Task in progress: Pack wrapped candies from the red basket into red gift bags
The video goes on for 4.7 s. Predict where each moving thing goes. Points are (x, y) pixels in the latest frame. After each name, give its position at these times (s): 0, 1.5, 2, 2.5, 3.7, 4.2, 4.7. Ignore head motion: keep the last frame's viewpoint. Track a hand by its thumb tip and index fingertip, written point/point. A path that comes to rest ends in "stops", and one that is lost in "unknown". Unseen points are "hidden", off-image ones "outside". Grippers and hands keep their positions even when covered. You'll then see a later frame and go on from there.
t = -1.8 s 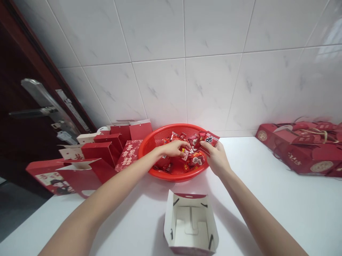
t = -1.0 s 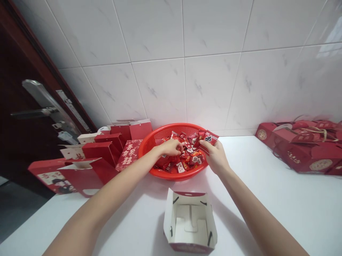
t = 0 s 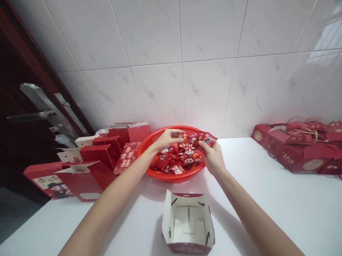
handful of red wrapped candies with date packet: (207, 140) (203, 143) (201, 146) (202, 146) (211, 143) (212, 143) (216, 139)
left hand: (185, 142)/(185, 135) (192, 143)/(185, 140) (183, 141)/(181, 143) (178, 140)/(180, 141) (177, 156)/(174, 149) (178, 166)/(177, 152) (178, 173)/(174, 166)
right hand: (198, 140)/(200, 137) (189, 144)/(188, 139) (185, 148)/(193, 144) (186, 150)/(187, 142) (191, 146)/(194, 141) (192, 147)/(196, 142) (197, 142)/(203, 142)

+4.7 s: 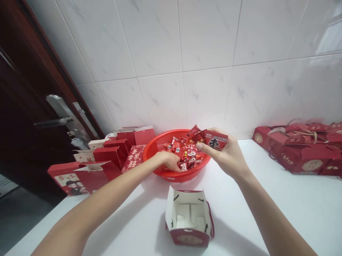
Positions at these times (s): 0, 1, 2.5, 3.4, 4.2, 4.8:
red gift box with cord handles: (189, 219) (189, 219) (192, 221) (186, 222) (184, 215) (191, 212)
handful of red wrapped candies with date packet: (211, 140) (211, 141) (192, 213) (187, 218) (186, 212) (191, 213)
left hand: (181, 173)/(176, 167) (180, 149)/(178, 152) (162, 214)/(182, 197) (160, 217)/(183, 196) (164, 218)/(184, 203) (174, 210)/(188, 187)
right hand: (195, 143)/(201, 142) (196, 143)/(199, 141) (200, 219)/(184, 215) (204, 209)/(199, 219) (197, 224)/(199, 228) (198, 231)/(206, 180)

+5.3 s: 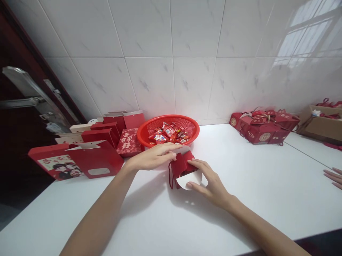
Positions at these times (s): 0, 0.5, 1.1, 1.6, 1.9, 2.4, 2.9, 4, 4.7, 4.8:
red gift box with cord handles: (185, 171) (185, 171) (188, 173) (192, 176) (191, 177) (194, 175) (201, 168) (192, 164) (195, 163) (197, 163)
left hand: (179, 155)/(188, 148) (178, 163)/(187, 146) (189, 164)/(183, 169) (189, 173)/(191, 166) (189, 173)/(191, 165) (189, 170)/(189, 165) (184, 144)/(191, 134) (195, 158)/(190, 132) (191, 163)/(192, 160) (193, 164)/(196, 158)
right hand: (188, 183)/(187, 161) (192, 185)/(190, 163) (194, 166)/(195, 159) (204, 159)/(198, 162) (204, 167)/(206, 170) (214, 153)/(212, 153) (200, 141)/(201, 145) (193, 147)/(196, 149) (191, 153)/(191, 147) (192, 157)/(193, 151)

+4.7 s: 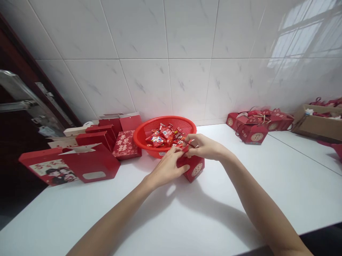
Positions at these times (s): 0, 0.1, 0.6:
red gift box with cord handles: (191, 164) (194, 164) (213, 154)
left hand: (188, 165)/(189, 161) (190, 165)/(193, 159) (196, 164)/(197, 158)
right hand: (187, 154)/(187, 148) (188, 159)/(189, 152) (216, 135)/(218, 138)

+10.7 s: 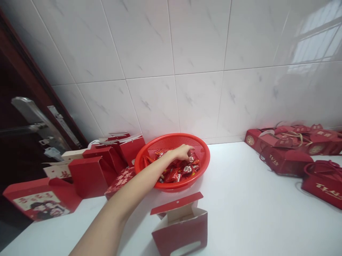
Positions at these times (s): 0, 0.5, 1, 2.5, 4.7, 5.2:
small bunch of red wrapped candies: hidden hidden hidden (187, 139) (195, 141) (195, 141)
left hand: (189, 162)/(195, 150) (188, 155)/(186, 157) (193, 167)/(190, 165) (191, 144)/(191, 134) unknown

